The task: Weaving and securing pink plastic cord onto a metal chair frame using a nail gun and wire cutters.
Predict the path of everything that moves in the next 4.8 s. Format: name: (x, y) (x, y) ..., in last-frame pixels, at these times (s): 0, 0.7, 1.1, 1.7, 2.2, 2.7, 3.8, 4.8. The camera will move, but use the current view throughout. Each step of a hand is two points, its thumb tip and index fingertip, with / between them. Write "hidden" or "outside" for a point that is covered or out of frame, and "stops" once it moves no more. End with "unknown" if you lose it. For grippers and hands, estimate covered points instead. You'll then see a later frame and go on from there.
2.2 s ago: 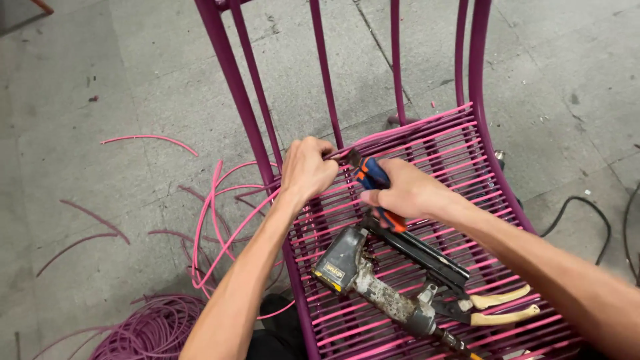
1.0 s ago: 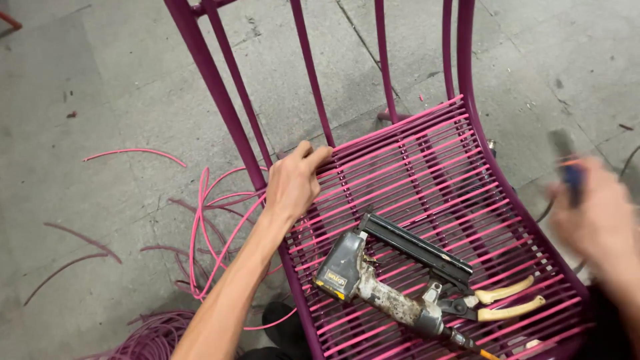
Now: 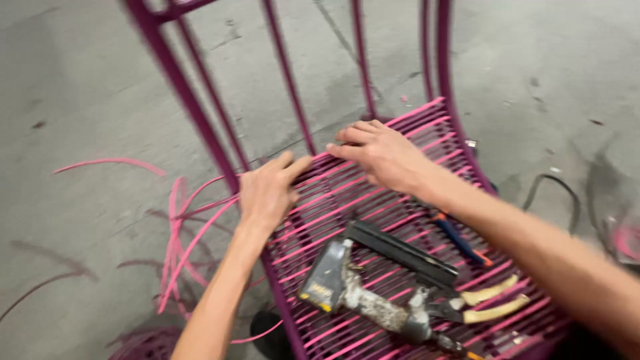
black and teal heat gun: hidden hidden (519, 133) (404, 188) (391, 186) (394, 186) (419, 180) (420, 167)
pink and purple cord strands: (205, 218) (220, 224) (209, 237) (188, 250) (192, 232) (201, 239) (195, 249) (199, 246)
left hand: (293, 184)/(310, 159) (289, 182)/(307, 161) (290, 179)/(310, 160) (286, 164)/(287, 158) (281, 165)/(288, 150) (285, 160)/(294, 150) (288, 170)/(290, 160) (283, 172)/(289, 161)
right hand: (370, 161)/(342, 144) (480, 223)/(470, 201) (535, 169)/(522, 164) (431, 191)/(408, 212) (421, 166)/(396, 189) (413, 167)/(392, 198) (443, 185)/(412, 212) (436, 180)/(411, 206)

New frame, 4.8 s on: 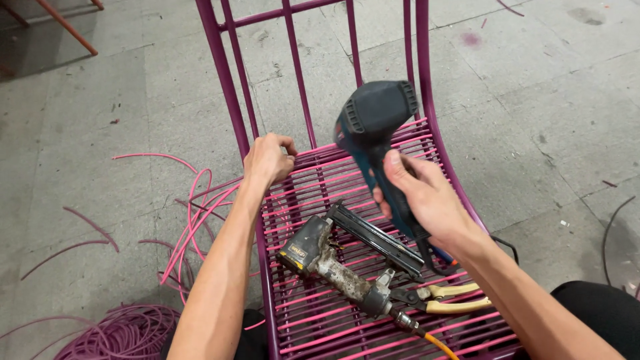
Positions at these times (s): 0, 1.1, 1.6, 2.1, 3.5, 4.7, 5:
black and teal heat gun: (380, 145) (394, 140) (375, 147) (384, 144) (500, 201) hidden hidden
right hand: (389, 153)/(374, 181) (407, 142)/(386, 169) (390, 148)/(370, 178) (402, 145)/(375, 172) (503, 224)/(512, 218) (327, 160)/(319, 155) (329, 158)/(318, 153)

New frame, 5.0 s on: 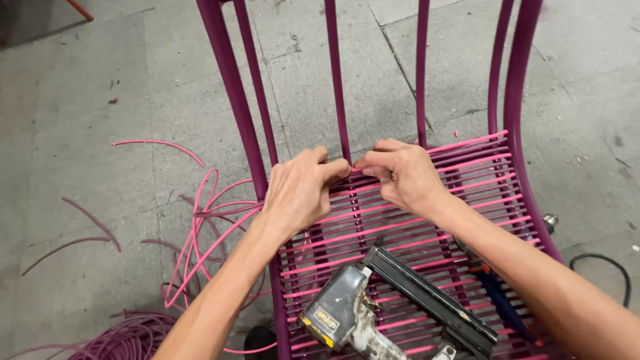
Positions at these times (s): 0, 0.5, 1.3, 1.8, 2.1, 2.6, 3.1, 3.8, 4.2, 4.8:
grey pneumatic nail gun: (378, 315) (378, 315) (378, 315) (378, 315) (378, 315) (378, 315) (379, 315) (429, 205) (402, 196) (397, 194)
pink and purple cord strands: (220, 230) (228, 226) (221, 219) (216, 220) (214, 221) (208, 225) (207, 228) (202, 222) stops
left hand: (326, 182)/(343, 173) (328, 180)/(344, 168) (328, 190)/(347, 169) (327, 196)/(349, 169) (323, 198)/(346, 170) (322, 195)/(342, 169) (323, 191)/(344, 168) (321, 187)/(335, 161) (320, 182)/(333, 156) (324, 186)/(331, 155)
right hand: (374, 171)/(361, 165) (370, 174)/(360, 158) (388, 174)/(362, 163) (388, 176)/(364, 163) (393, 170)/(374, 150) (398, 193)/(371, 152) (370, 315)/(368, 256) (395, 223)/(396, 208) (366, 206)/(362, 198) (361, 206)/(358, 200)

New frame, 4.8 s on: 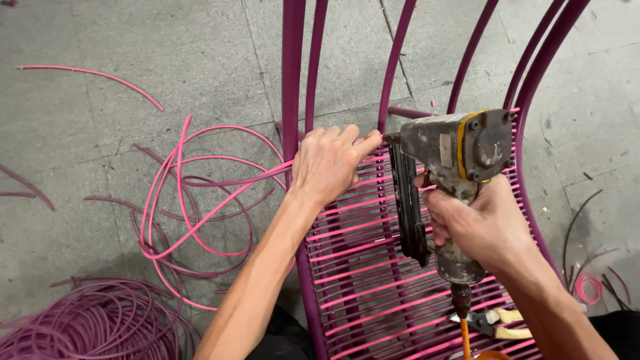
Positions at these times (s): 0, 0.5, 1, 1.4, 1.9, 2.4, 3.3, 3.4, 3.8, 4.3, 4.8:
blue and orange wire cutters: (547, 264) (547, 264) (547, 264) (547, 264) (547, 264) (547, 264) (496, 238) (461, 232) (425, 196) (447, 186) (497, 223)
grey pneumatic nail gun: (450, 182) (449, 184) (450, 181) (443, 182) (451, 188) (438, 275) (384, 307) stops
pink and purple cord strands: (225, 200) (223, 201) (223, 201) (224, 200) (224, 197) (238, 201) (261, 210) (264, 209) (271, 204) (282, 198) (274, 198)
left hand: (356, 166)/(375, 137) (356, 169)/(374, 136) (357, 165)/(374, 136) (357, 163)/(377, 134) (356, 162)/(379, 137) (353, 159)/(380, 138) (373, 146)/(371, 146) (371, 144)/(371, 145) (373, 140)/(371, 143) (380, 148)/(378, 150) (373, 162)/(391, 147)
right hand: (424, 192)/(419, 185) (424, 194)/(419, 189) (423, 192)/(418, 187) (417, 196)/(415, 189) (428, 206)/(432, 216) (446, 308)/(467, 242) (481, 261)/(490, 239) (461, 243)/(450, 244) (433, 186)/(393, 196) (424, 210)/(431, 206) (479, 240)/(504, 212)

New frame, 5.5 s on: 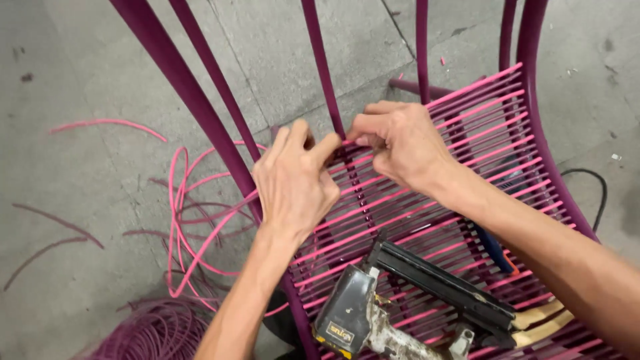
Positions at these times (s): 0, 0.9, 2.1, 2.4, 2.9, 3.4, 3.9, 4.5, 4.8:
grey pneumatic nail gun: (396, 310) (396, 310) (396, 310) (396, 310) (427, 279) (486, 123) (473, 136) (464, 142) (451, 151)
pink and purple cord strands: (220, 222) (209, 217) (194, 216) (195, 217) (192, 224) (188, 226) (195, 228) stops
left hand: (322, 161)/(334, 144) (317, 168)/(336, 141) (302, 164)/(323, 141) (308, 158)/(321, 142) (307, 164)/(316, 141) (318, 177)/(309, 141) (320, 176)/(314, 138) stops
right hand: (377, 150)/(355, 137) (376, 141)/(350, 130) (367, 144)/(332, 130) (364, 194)/(340, 161) (427, 312)/(389, 236) (437, 183)/(457, 154) (424, 182)/(433, 146) (420, 190)/(430, 161) (410, 194)/(411, 166)

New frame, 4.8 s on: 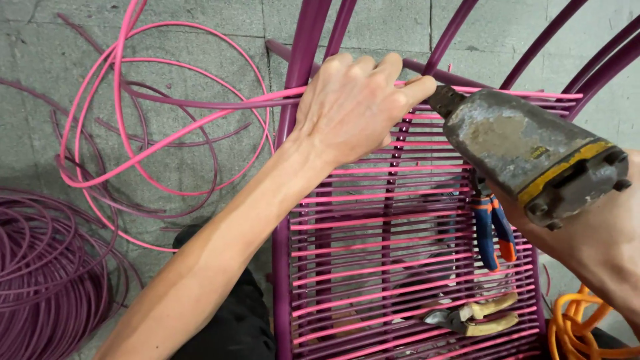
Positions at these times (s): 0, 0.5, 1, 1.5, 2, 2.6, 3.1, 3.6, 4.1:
grey pneumatic nail gun: (532, 160) (519, 156) (486, 276) (443, 279) (453, 292) stops
pink and purple cord strands: (192, 127) (199, 120) (203, 120) (267, 132) (241, 108) (213, 60) (186, 60) (252, 108) (252, 116)
left hand: (388, 128)/(427, 82) (393, 127)/(427, 78) (382, 110)/(419, 75) (409, 91)/(408, 73) (350, 103)/(335, 79) (331, 108)/(372, 88) outside (128, 83)/outside (357, 97)/(376, 84)
right hand: (493, 187)/(501, 159) (499, 187)/(522, 155) (518, 334)/(492, 233) (455, 325)/(422, 263) (419, 97)/(404, 88) (400, 117)/(394, 100) (398, 113)/(394, 101) (392, 115)/(391, 98) (395, 108)/(392, 90)

